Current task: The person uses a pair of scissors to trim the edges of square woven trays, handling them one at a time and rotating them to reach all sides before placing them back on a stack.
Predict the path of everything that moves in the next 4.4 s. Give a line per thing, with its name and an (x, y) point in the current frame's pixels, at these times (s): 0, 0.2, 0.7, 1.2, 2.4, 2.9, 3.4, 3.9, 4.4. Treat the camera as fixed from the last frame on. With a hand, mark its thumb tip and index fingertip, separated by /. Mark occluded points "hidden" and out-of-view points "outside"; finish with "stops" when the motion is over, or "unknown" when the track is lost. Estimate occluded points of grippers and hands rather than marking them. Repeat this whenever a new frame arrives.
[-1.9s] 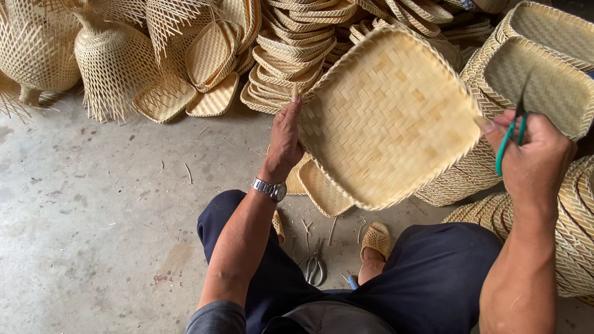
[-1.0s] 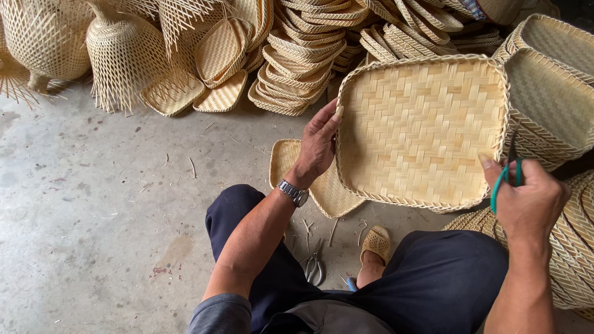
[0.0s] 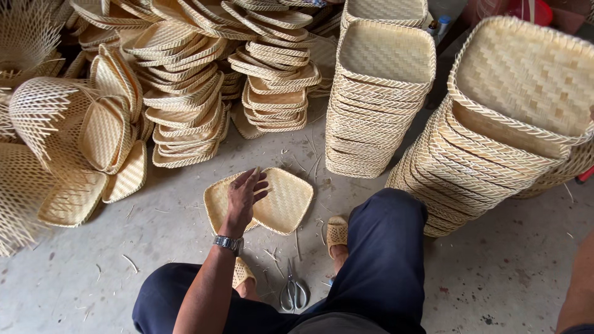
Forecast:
green-handled scissors: (543, 138) outside (584, 143) (584, 147) (328, 191) (328, 188) (341, 158) (326, 130) (311, 137)
square woven tray: (526, 80) (527, 103) (515, 114) (514, 115) (517, 106) (517, 106) (517, 106) hidden hidden
square woven tray: (281, 200) (281, 200) (281, 200) (281, 200) (282, 205) (281, 221) (260, 158) (234, 125) (226, 130)
left hand: (254, 172)/(260, 169) (256, 174)/(260, 172) (259, 178)/(262, 176) (262, 181)/(265, 181) (292, 249)/(293, 230) (304, 243)/(312, 234) (235, 151)/(241, 148) (135, 148)/(136, 130) (161, 153)/(154, 133)
right hand: (573, 107)/(575, 116) (570, 110)/(570, 120) (554, 109)/(549, 121) (552, 116)/(561, 124) (332, 199)/(344, 187) (328, 199)/(342, 187) (329, 158)/(344, 155) (311, 135)/(312, 133) (289, 140)/(310, 128)

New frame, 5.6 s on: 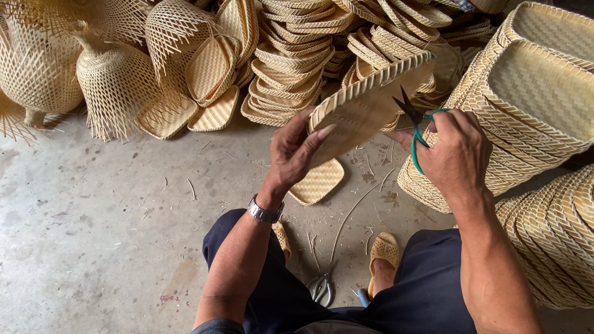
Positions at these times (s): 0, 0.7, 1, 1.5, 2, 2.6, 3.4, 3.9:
green-handled scissors: (417, 122) (416, 113) (414, 113) (412, 117) (410, 116) (461, 120) (466, 115) (470, 108)
square woven tray: (369, 109) (375, 127) (373, 127) (373, 127) (375, 129) (377, 99) (358, 112) (375, 101)
left hand: (325, 135)/(326, 111) (323, 132)/(323, 106) (322, 130)/(323, 105) (322, 129)/(321, 104) (325, 130)/(326, 105) (329, 145)/(333, 124) (349, 168)/(361, 153) (331, 152)/(333, 135)
right hand: (396, 136)/(433, 129) (398, 131)/(436, 128) (398, 132)/(434, 128) (399, 137)/(433, 128) (397, 134)/(430, 135) (431, 135)/(466, 130) (444, 133)/(479, 129) (439, 130)/(487, 124)

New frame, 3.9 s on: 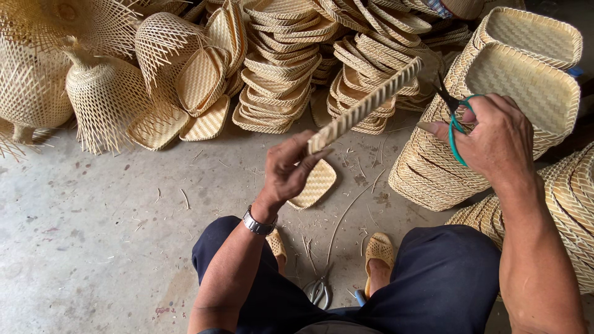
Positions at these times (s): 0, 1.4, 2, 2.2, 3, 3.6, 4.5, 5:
green-handled scissors: (454, 111) (437, 104) (443, 97) (421, 117) (463, 106) (468, 104) (469, 98) (472, 103)
square woven tray: (364, 106) (360, 131) (359, 135) (359, 159) (368, 100) (349, 118) (351, 127) (352, 128)
left hand: (323, 156)/(325, 138) (299, 135)/(301, 110) (301, 134)/(303, 111) (312, 141)/(317, 121) (282, 126)/(287, 109) (275, 120)/(278, 106) stops
right hand: (426, 132)/(470, 126) (420, 123)/(466, 125) (419, 123)/(458, 105) (395, 139)/(414, 102) (435, 112)/(439, 107) (477, 113)/(492, 110) (483, 101)/(499, 117) (481, 109)/(499, 119)

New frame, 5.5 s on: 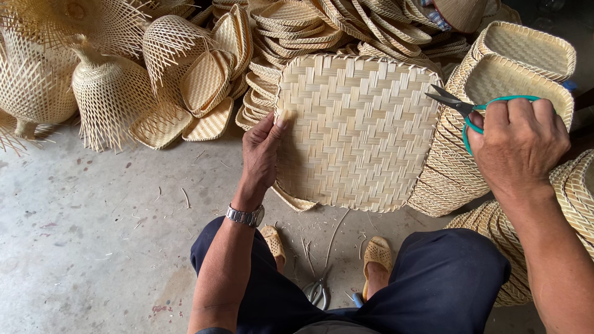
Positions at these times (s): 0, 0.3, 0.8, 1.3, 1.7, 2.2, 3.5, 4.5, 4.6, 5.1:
green-handled scissors: (467, 110) (459, 110) (429, 135) (443, 118) (445, 120) (433, 128) (453, 105) (471, 90) (472, 88) (460, 120)
square woven tray: (357, 133) (365, 137) (357, 125) (356, 123) (353, 123) (356, 123) (356, 71) (357, 109) (358, 108) (368, 93)
left hand: (284, 122)/(288, 107) (291, 123)/(294, 108) (284, 121)/(285, 105) (284, 122)/(283, 105) (284, 121)/(283, 105) (294, 125)/(292, 109) (326, 148)/(313, 124) (259, 113)/(267, 97) (262, 113)/(269, 99) (266, 118)/(274, 100)
right hand: (488, 119)/(499, 131) (476, 117)/(487, 134) (443, 137)/(460, 136) (453, 129)/(469, 131) (452, 133)/(470, 135) (414, 144)/(445, 149) (429, 104)/(429, 114) (443, 99)/(445, 108) (445, 96)/(448, 107) (432, 126)/(433, 121)

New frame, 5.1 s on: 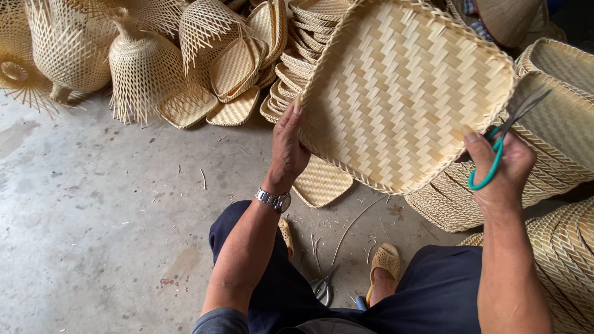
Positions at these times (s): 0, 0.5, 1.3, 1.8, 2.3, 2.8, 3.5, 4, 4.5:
green-handled scissors: (501, 133) (514, 144) (444, 159) (429, 160) (473, 152) (490, 183) (528, 197) outside outside
square woven tray: (406, 95) (422, 101) (363, 105) (355, 98) (368, 103) (397, 94) (490, 109) outside outside
left hand: (298, 110)/(307, 93) (319, 127)/(335, 121) (345, 138)/(358, 118) (351, 148)/(359, 129) (335, 126)/(341, 112) (324, 117)/(326, 111) (403, 145)/(406, 134) (439, 178)/(449, 173) (427, 184)/(433, 183)
right hand: (469, 136)/(471, 130) (485, 143)/(485, 153) (430, 179)/(468, 171) (426, 180)/(457, 171) (448, 165)/(479, 161) (466, 173)/(469, 180) (513, 184)/(528, 201) outside outside

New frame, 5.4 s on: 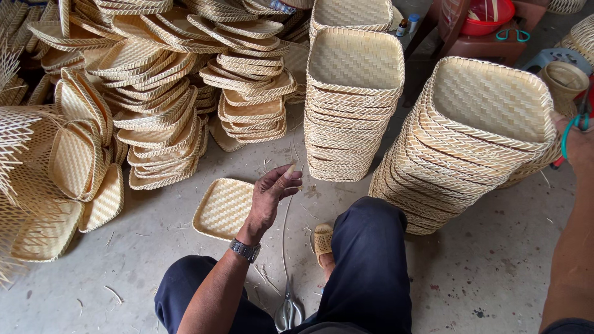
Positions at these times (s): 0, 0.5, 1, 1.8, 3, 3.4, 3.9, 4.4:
green-handled scissors: (577, 122) (397, 181) (286, 201) (242, 202) (230, 211) (236, 209) (238, 209) (239, 215)
square woven tray: (492, 102) (495, 108) (495, 108) (495, 108) (475, 118) (471, 119) (453, 95) (434, 71)
tall stack of woven trays: (455, 160) (455, 160) (455, 160) (455, 160) (436, 166) (433, 169) (423, 148) (417, 136)
left hand: (288, 174)/(295, 168) (332, 201)/(324, 167) (289, 199)/(296, 182) (232, 192)/(244, 177) (224, 200)/(228, 193) (231, 198)/(234, 193) (235, 197)/(237, 195) (236, 205)/(238, 203)
right hand: (548, 112)/(553, 121) (381, 174)/(396, 172) (300, 215)/(296, 196) (396, 210)/(398, 206) (437, 221)/(411, 208) (438, 219)/(412, 211) (430, 198)/(407, 190) (427, 179)/(405, 176)

